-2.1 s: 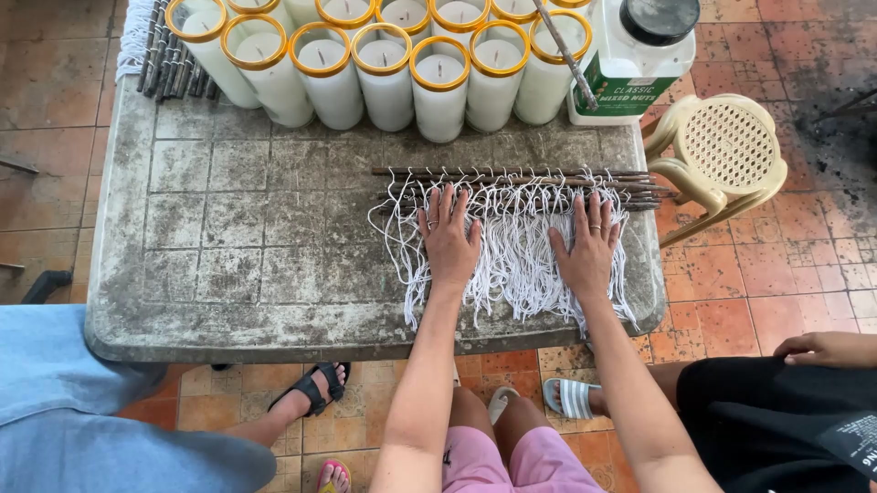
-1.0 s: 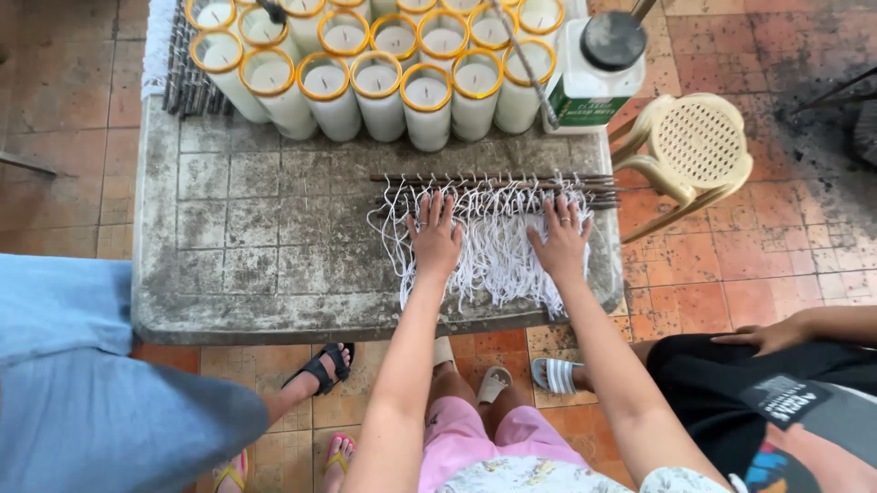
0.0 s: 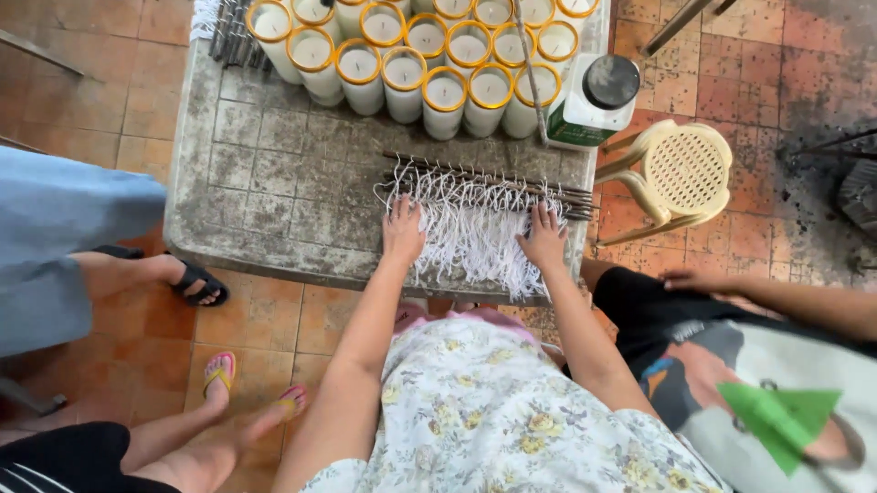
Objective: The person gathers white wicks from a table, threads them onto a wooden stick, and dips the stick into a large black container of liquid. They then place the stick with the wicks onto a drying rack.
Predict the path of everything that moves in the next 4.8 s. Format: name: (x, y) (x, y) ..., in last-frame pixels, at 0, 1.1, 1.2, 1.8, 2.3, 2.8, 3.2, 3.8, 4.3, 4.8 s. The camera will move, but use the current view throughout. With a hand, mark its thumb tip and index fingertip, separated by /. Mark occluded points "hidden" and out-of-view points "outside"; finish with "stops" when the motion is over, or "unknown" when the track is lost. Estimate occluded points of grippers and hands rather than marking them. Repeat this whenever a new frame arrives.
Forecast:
left hand: (423, 233)/(418, 207) (409, 161)/(398, 144) (404, 164)/(395, 149) (403, 158)/(388, 149) (398, 154)/(385, 144) (384, 183)/(367, 167) (383, 203)/(371, 181) (383, 210)/(375, 190) stops
right hand: (517, 238)/(534, 208) (575, 204)/(595, 196) (585, 208)/(599, 204) (579, 200)/(590, 196) (583, 193)/(584, 196) (580, 198)/(582, 199) stops

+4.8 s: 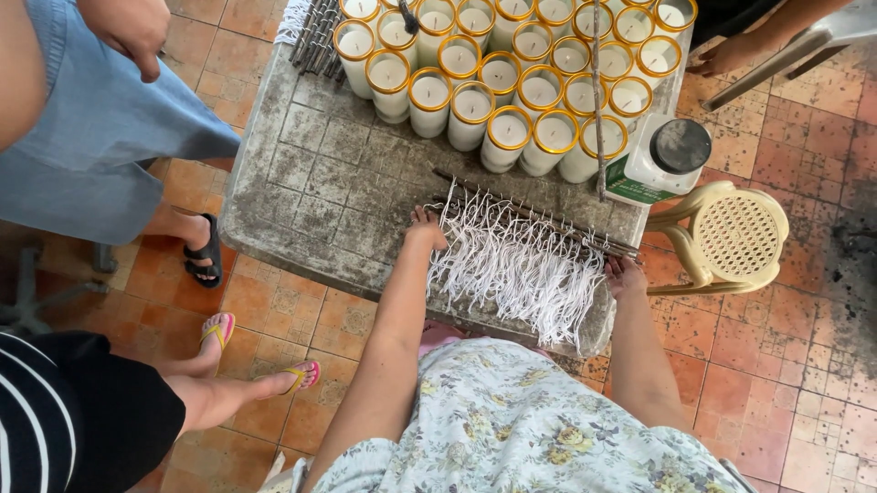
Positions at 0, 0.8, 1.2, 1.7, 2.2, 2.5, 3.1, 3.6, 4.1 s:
left hand: (436, 243)/(430, 216) (447, 245)/(433, 209) (453, 248)/(432, 208) (451, 250)/(432, 207) (433, 211)/(425, 201) (453, 185)/(442, 165) (441, 184)/(435, 180) (442, 181)/(442, 178) (439, 187)/(436, 187)
right hand: (624, 255)/(624, 255) (621, 252)/(623, 252) (624, 253)/(626, 253) (627, 254)/(629, 254) (635, 256)/(635, 259) (639, 252)/(637, 255) (642, 253)/(643, 255) (643, 251)/(639, 251) (638, 252)/(635, 250)

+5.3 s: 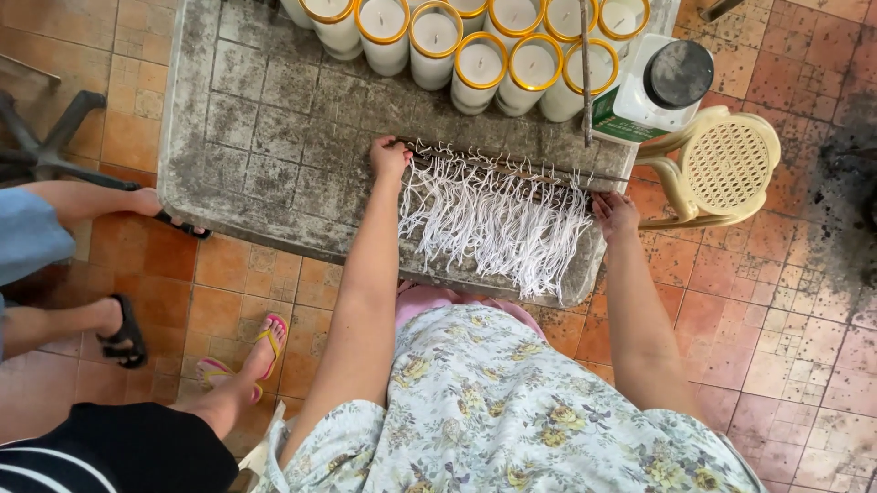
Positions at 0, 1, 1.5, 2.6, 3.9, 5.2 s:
left hand: (400, 143)/(393, 139) (406, 136)/(393, 135) (411, 130)/(397, 123) (411, 126)/(397, 121) (406, 138)/(396, 136) (396, 148)/(391, 147)
right hand: (615, 193)/(616, 194) (610, 186)/(626, 176) (603, 186)/(621, 184) (606, 184)/(618, 184) (600, 194)/(611, 191) (602, 182)/(607, 173)

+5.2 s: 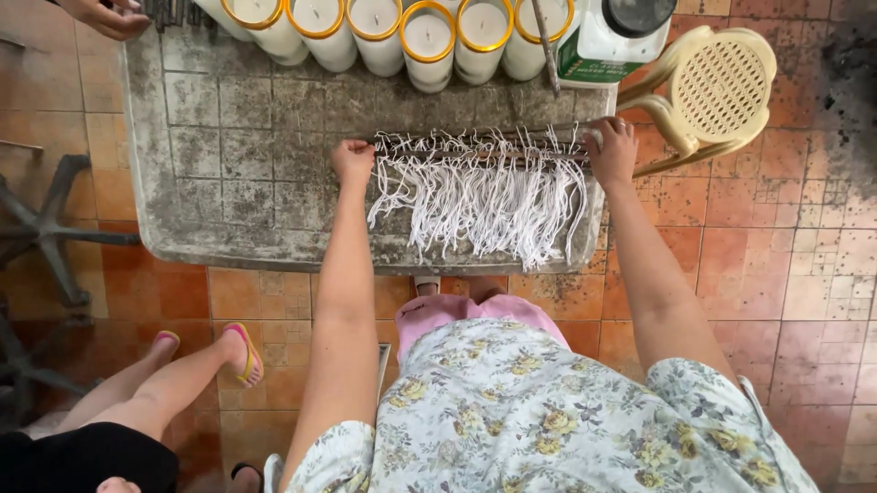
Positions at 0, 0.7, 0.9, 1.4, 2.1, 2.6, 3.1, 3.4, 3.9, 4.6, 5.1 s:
bundle of wooden sticks with white wicks: (480, 151) (481, 148) (482, 156) (485, 168) stops
wooden stick with white wicks: hidden hidden hidden (502, 167) (507, 155) (515, 104) (624, 66) (410, 91) (209, 364) outside outside
wooden stick with white wicks: hidden hidden hidden (478, 199) (452, 197) (473, 195) hidden hidden hidden hidden hidden
left hand: (370, 147)/(365, 147) (360, 133)/(347, 128) (356, 135)/(344, 126) (334, 143)/(326, 131) (299, 152)/(294, 141) (353, 164)/(348, 154) (358, 159)/(353, 148) (219, 166)/(205, 150) outside outside outside
right hand: (587, 137)/(590, 126) (595, 143)/(598, 137) (606, 160)/(609, 151) (629, 200)/(633, 194) (640, 196)/(645, 192) (695, 167)/(695, 161) (831, 124)/(844, 103) (735, 58)/(737, 35) (438, 122)/(422, 103) (301, 470)/(273, 450) outside

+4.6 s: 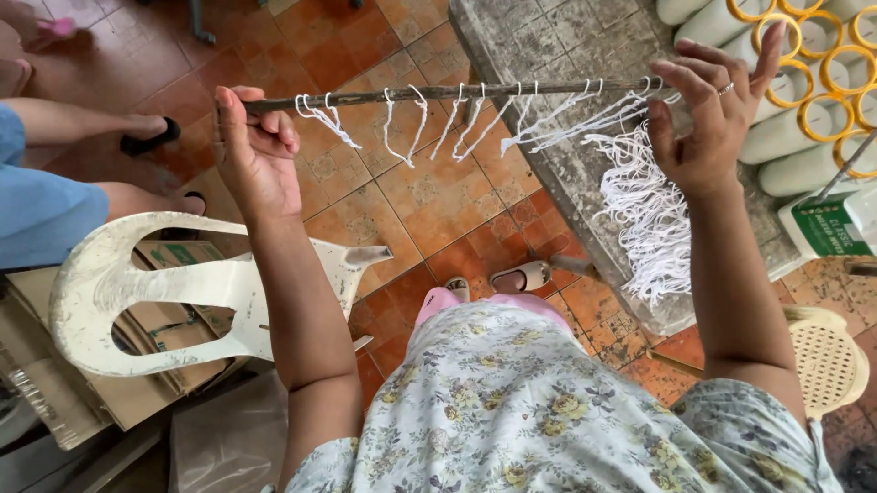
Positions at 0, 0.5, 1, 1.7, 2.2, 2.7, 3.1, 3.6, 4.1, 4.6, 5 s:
wooden stick with white wicks: (486, 90) (486, 137) (520, 168) (501, 179) (489, 210) (671, 187) (704, 189) hidden hidden hidden hidden
left hand: (222, 97)/(257, 102) (208, 137)/(246, 141) (214, 160)/(249, 154) (210, 192)/(244, 189) (292, 161)/(320, 165) (484, 100)/(499, 94) (496, 104)/(507, 100) (399, 124)/(397, 112) (215, 11)/outside outside outside
right hand: (657, 96)/(653, 68) (621, 141)/(628, 133) (588, 183)/(593, 179) (593, 184)/(602, 167) (619, 249)/(626, 236) (740, 262)/(746, 257) (749, 229)/(752, 225) (604, 147)/(607, 128) outside outside outside

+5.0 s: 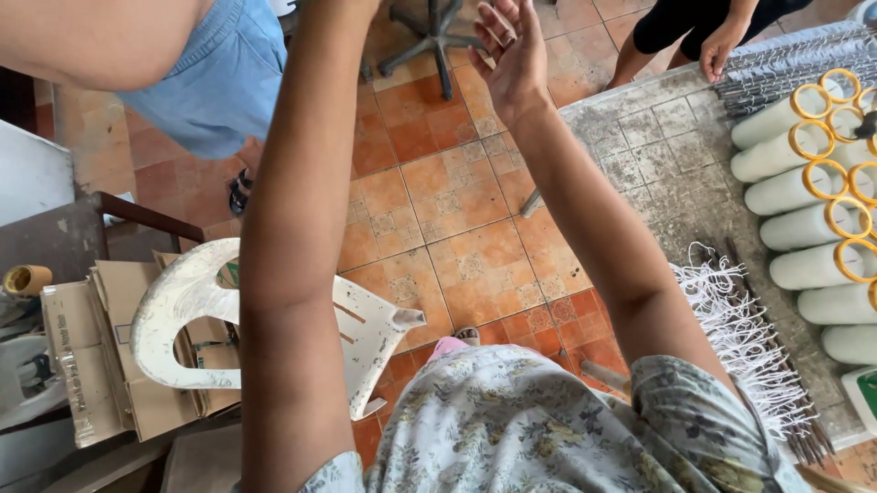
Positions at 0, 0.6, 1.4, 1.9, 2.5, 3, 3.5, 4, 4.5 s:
left hand: outside/(428, 1) (482, 314)/(482, 316) (606, 372)/(602, 373) (618, 382)/(616, 381) (614, 377)/(611, 377) (614, 375)/(613, 375) (652, 372)/(650, 372) (690, 304)/(694, 303) (732, 237)/(741, 225)
right hand: (529, 4)/(498, 2) (589, 301)/(585, 299) (798, 401)/(817, 396) (784, 410)/(803, 408) (786, 407)/(809, 408) (789, 406)/(813, 409) (813, 433)/(829, 436) (798, 455)/(832, 463) (811, 436)/(829, 450)

